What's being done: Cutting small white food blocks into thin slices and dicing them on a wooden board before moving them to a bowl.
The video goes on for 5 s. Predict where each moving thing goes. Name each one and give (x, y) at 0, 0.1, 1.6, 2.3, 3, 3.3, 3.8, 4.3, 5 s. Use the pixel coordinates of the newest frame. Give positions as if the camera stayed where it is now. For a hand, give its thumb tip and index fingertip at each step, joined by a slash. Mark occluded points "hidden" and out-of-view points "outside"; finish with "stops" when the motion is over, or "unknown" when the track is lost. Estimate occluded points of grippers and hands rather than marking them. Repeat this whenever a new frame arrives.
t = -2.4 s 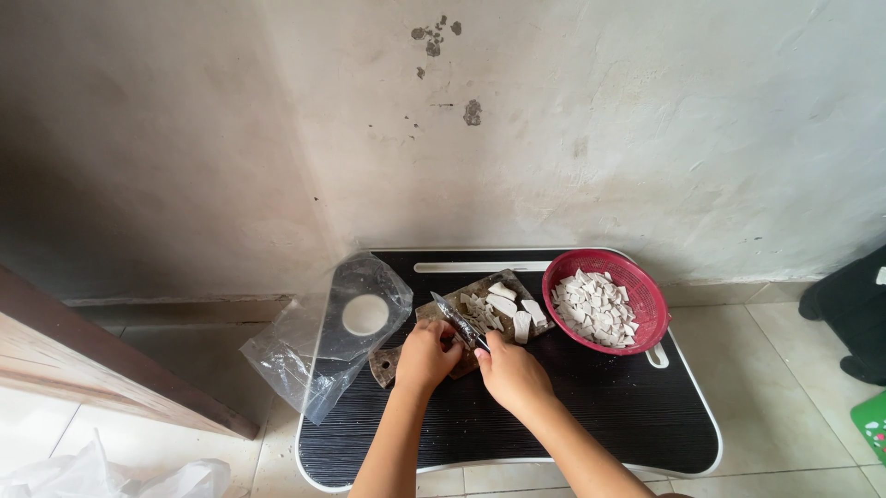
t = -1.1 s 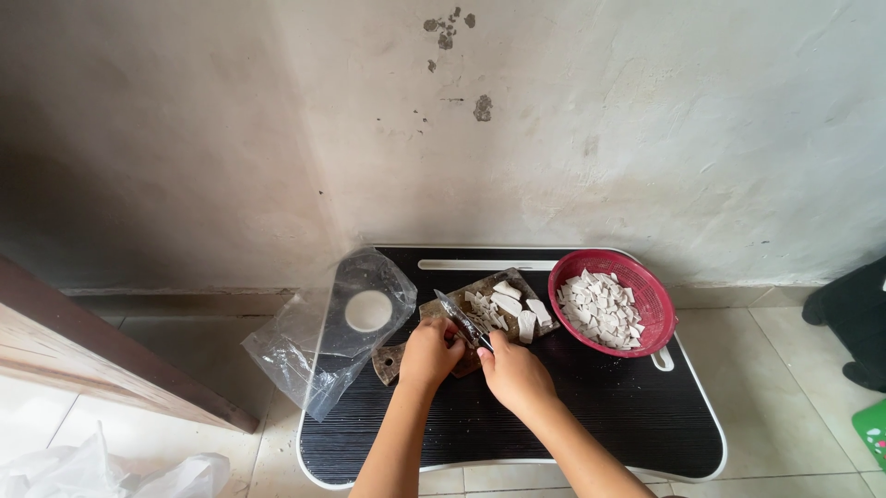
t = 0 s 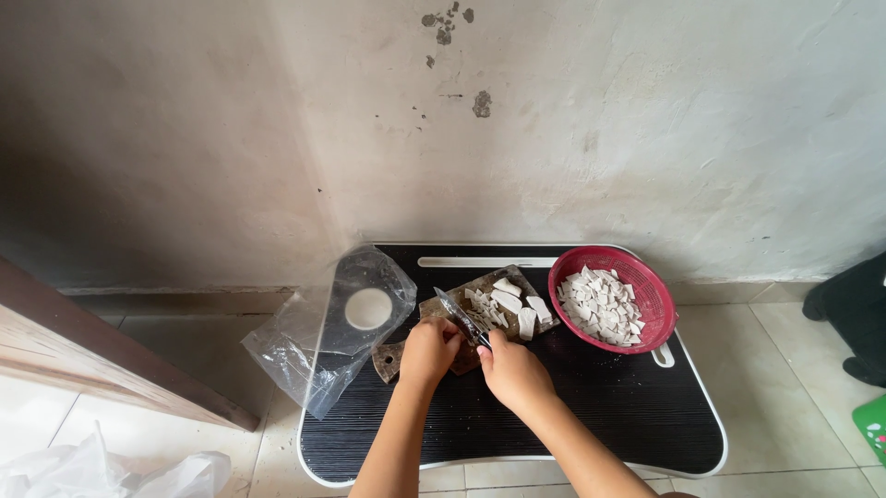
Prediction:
kitchen knife with yellow handle: (480, 335) (481, 335) (476, 337) (483, 322) (463, 344) (455, 352) stops
left hand: (456, 338)/(455, 339) (456, 338)/(456, 338) (459, 342)/(453, 337) (441, 329)/(442, 311) (420, 307)/(423, 293) (418, 306)/(422, 291) (427, 319)/(430, 301) (415, 332)/(421, 312) (418, 345)/(418, 331)
right hand: (482, 349)/(493, 352) (482, 349)/(493, 352) (480, 351)/(488, 348) (487, 341)/(490, 334) (473, 362)/(472, 337) (459, 377)/(459, 341) (469, 331)/(460, 313) (471, 339)/(455, 331) (464, 327)/(461, 327)

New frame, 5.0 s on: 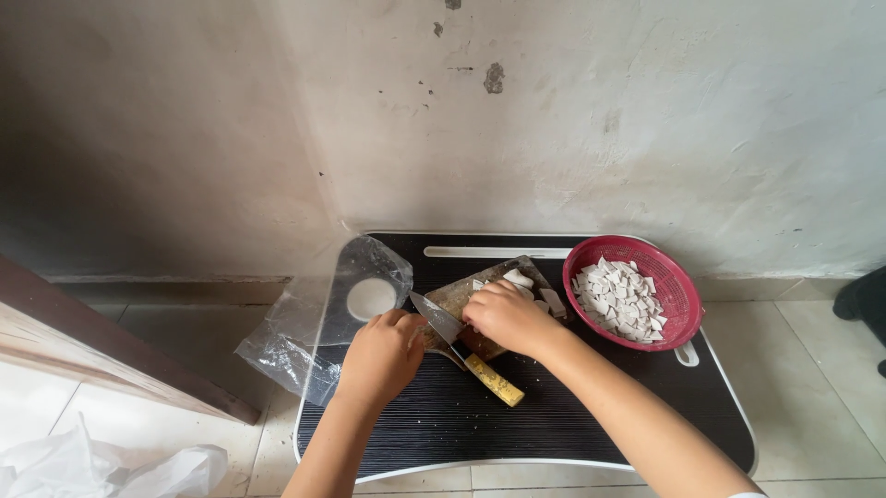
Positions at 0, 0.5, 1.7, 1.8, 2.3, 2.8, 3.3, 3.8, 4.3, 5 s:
pinch of white food slices: hidden hidden (476, 326) (473, 325) (470, 322) (474, 309) (560, 258) hidden hidden hidden
left hand: (421, 339)/(421, 325) (424, 357)/(426, 342) (426, 366)/(427, 338) (426, 366)/(427, 339) (426, 366)/(427, 341) (428, 366)/(429, 343) (422, 368)/(424, 343) (428, 368)/(431, 345) (429, 371)/(431, 349) (419, 374)/(422, 352)
right hand: (471, 320)/(467, 321) (575, 261)/(570, 256) (479, 337)/(459, 318) (478, 335)/(463, 320) (470, 329)/(471, 324) (470, 314)/(472, 314) (562, 263)/(556, 253) (608, 256)/(595, 250) (465, 331)/(468, 322) (491, 272)/(484, 274)

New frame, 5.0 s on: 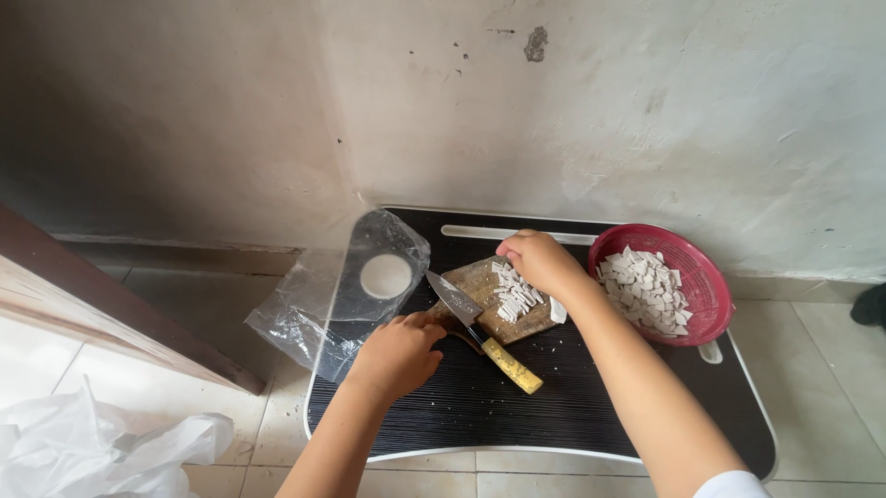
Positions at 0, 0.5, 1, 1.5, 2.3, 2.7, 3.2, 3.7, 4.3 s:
left hand: (435, 356)/(439, 334) (433, 353)/(437, 333) (440, 356)/(444, 335) (445, 355)/(448, 332) (454, 350)/(455, 331) (446, 348)/(451, 330) (455, 348)/(460, 329) stops
right hand: (513, 256)/(506, 257) (500, 299)/(496, 276) (496, 289)/(493, 286) (517, 273)/(513, 264) (545, 256)/(534, 249) (489, 286)/(483, 270) (499, 288)/(491, 292) (496, 282)/(494, 283) (605, 242)/(595, 241)

